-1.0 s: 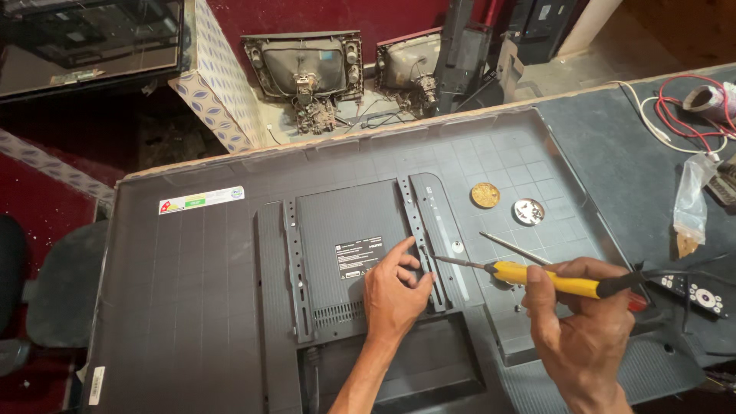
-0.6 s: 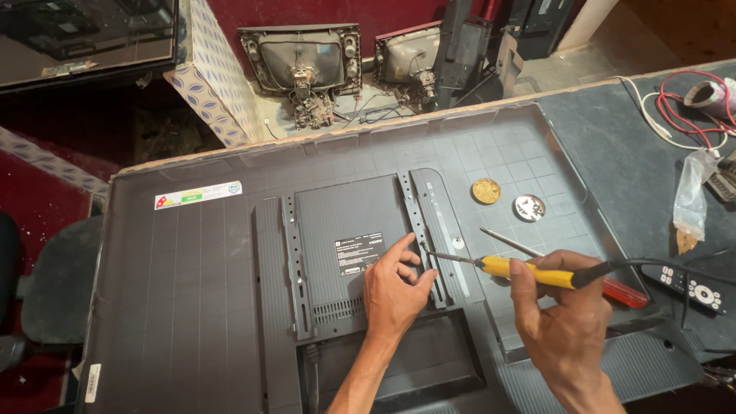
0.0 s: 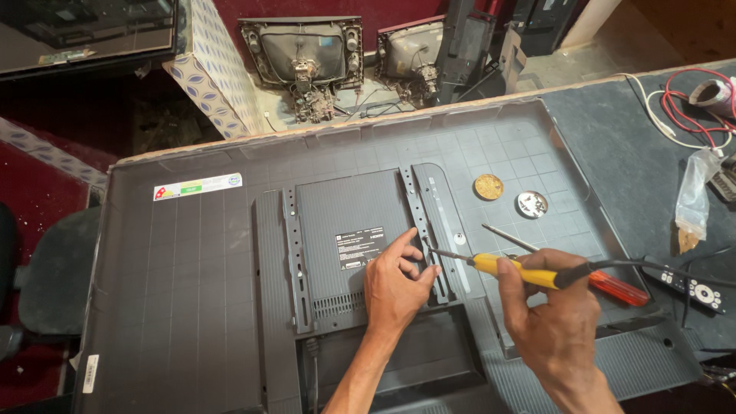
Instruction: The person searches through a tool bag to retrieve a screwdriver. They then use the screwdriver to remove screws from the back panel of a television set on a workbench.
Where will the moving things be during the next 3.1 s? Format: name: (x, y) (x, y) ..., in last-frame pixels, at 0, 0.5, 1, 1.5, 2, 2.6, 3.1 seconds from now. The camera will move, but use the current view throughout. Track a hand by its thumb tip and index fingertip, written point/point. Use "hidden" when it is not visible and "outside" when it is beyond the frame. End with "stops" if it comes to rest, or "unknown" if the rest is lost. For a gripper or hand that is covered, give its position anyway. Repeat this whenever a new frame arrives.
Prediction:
yellow soldering iron: (507, 268) (490, 258) (496, 254) (541, 251) (545, 263) (552, 274) outside
left hand: (438, 269)/(414, 231) (436, 270)/(413, 230) (434, 269)/(414, 229) (433, 268)/(420, 230) (429, 262)/(423, 239) (424, 256)/(423, 244) (425, 254)/(421, 246)
right hand: (501, 265)/(531, 258) (479, 259)/(512, 246) (484, 256)/(514, 245) (547, 250)/(585, 244) (551, 262)/(590, 255) (558, 270)/(596, 265) outside

